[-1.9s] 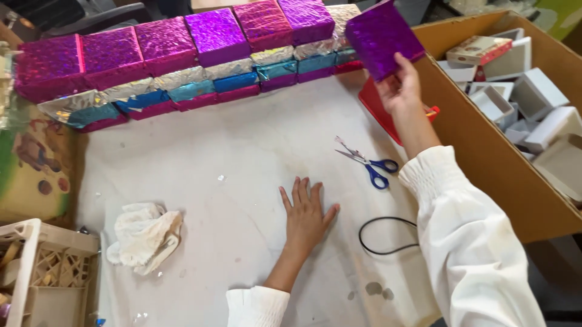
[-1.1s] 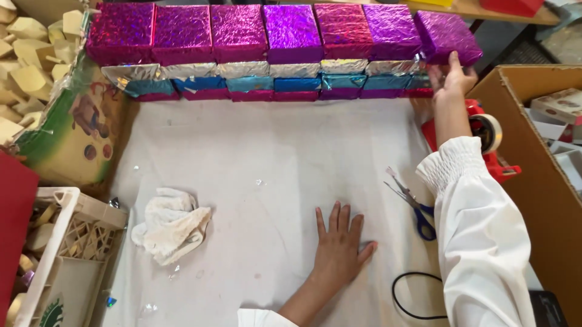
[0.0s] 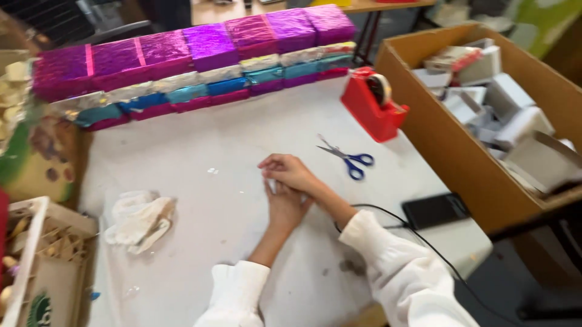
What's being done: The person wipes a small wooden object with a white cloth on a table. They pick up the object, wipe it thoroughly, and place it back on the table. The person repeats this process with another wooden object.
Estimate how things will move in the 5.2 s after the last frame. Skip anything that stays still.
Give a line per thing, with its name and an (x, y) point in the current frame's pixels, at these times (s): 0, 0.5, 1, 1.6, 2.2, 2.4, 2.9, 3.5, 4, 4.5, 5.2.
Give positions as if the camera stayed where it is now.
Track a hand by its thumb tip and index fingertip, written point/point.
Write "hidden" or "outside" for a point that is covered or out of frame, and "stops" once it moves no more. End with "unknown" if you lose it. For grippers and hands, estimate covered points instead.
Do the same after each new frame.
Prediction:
white cloth: (139, 221) (139, 221) (139, 221) (201, 191) (274, 196) (261, 198) (250, 195) (257, 210) (248, 202) (269, 186) (255, 195)
left hand: (313, 199)/(294, 176) (342, 284)/(347, 268) (238, 194)/(229, 171) (192, 183)/(187, 190) (267, 207)/(258, 204) (248, 194)/(247, 199) (255, 201)/(236, 178) (251, 196)/(249, 192) (242, 195)/(241, 191) (139, 131)/(104, 116) outside
right hand: (264, 176)/(260, 168) (270, 171)/(268, 172) (271, 174)/(269, 176) (268, 176)/(268, 177) (273, 170)/(273, 168) (268, 176)/(266, 166) (264, 191)/(262, 181) (266, 176)/(262, 167) (275, 161)/(270, 152) (277, 183)/(270, 171) (275, 195)/(263, 186)

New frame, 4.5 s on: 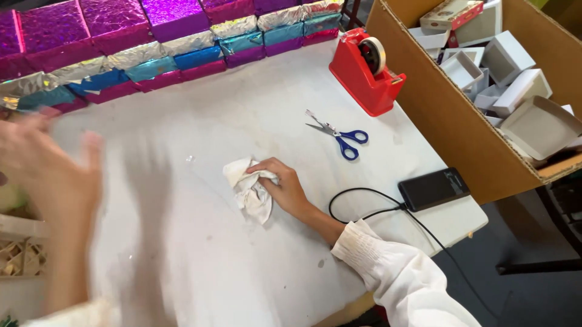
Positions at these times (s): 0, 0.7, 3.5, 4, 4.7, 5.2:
white cloth: (250, 188) (234, 197) (238, 202) (239, 216) (271, 179) (273, 181)
left hand: (92, 138)/(45, 123) outside unknown
right hand: (260, 181)/(250, 170) (258, 193)/(245, 185) (265, 200)/(252, 191) (257, 208)/(244, 201) (288, 162)/(280, 150) (285, 160)/(282, 155)

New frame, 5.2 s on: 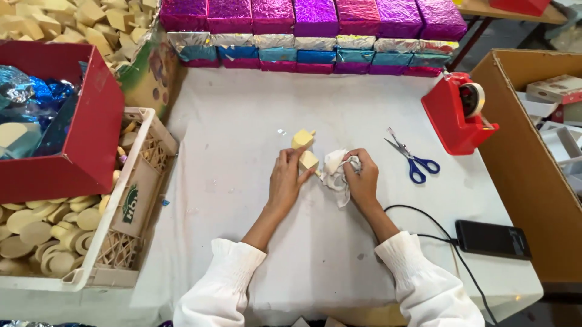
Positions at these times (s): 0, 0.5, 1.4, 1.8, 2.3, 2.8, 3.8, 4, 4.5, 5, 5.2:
white cloth: (336, 174) (331, 155) (338, 166) (311, 162) (314, 168) (316, 165) (317, 167) (327, 163) (315, 159) (318, 163) (316, 158)
wooden dreidel: (308, 161) (319, 169) (322, 170) hidden hidden hidden hidden (319, 174) stops
left hand: (313, 170)/(304, 149) (324, 180)/(308, 155) (315, 176)/(309, 160) stops
right hand: (349, 165)/(348, 159) (344, 167)/(337, 146) (352, 168)/(342, 148) (321, 176)/(314, 162) (323, 172)/(316, 156) (329, 170)/(320, 156) (328, 173)/(322, 156) (340, 169)/(329, 151) (329, 166)/(325, 159) stops

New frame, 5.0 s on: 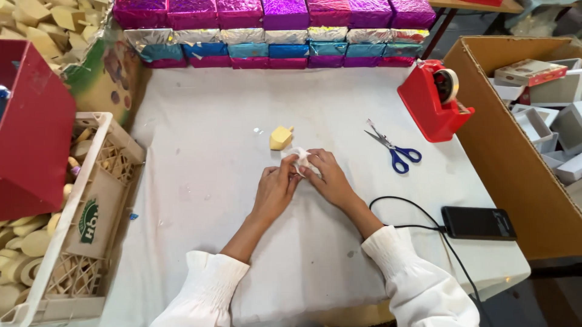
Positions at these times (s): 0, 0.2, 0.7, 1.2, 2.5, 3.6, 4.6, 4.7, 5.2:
white cloth: (303, 160) (300, 154) (294, 162) (315, 152) (316, 157) (299, 159) (314, 152) (321, 151) (312, 166)
left hand: (299, 176)/(296, 157) (301, 176)/(298, 156) (298, 177)/(296, 156) (298, 174)/(298, 158) (300, 175)/(303, 165) (299, 177)/(295, 152) (301, 173)/(292, 151) (296, 166)/(282, 146) (299, 174)/(294, 165)
right hand: (312, 165)/(308, 156) (312, 160)/(310, 154) (306, 170)/(302, 161) (331, 159)/(320, 143) (331, 162)/(319, 145) (315, 165)/(303, 153) (331, 157)/(322, 144) (338, 157)/(328, 146) (310, 166)/(325, 152)

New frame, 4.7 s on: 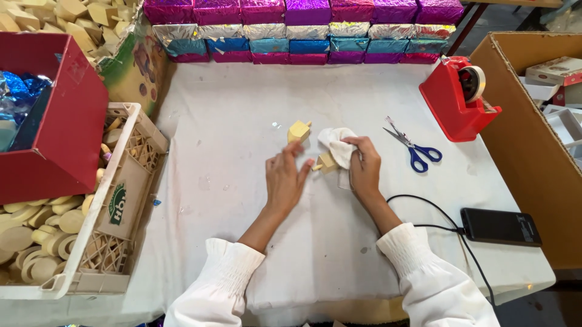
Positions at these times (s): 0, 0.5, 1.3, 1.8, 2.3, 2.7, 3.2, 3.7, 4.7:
white cloth: (337, 147) (329, 162) (312, 157) (326, 162) (324, 165) (307, 158) (319, 156) (348, 147) (336, 155)
left hand: (312, 161)/(299, 140) (315, 169)/(310, 160) (314, 172)/(310, 159) (317, 165)/(307, 159) (322, 171)/(316, 160) (309, 155)/(284, 136) (322, 169)/(304, 152) (319, 169)/(318, 162) (318, 179)/(316, 178)
right hand: (355, 153)/(345, 142) (327, 161)/(342, 147) (319, 163)/(314, 144) (335, 157)/(337, 141) (334, 170)/(329, 149) (315, 181)/(314, 148) (334, 159)/(332, 147) (342, 157)/(340, 137) (338, 164)/(330, 146)

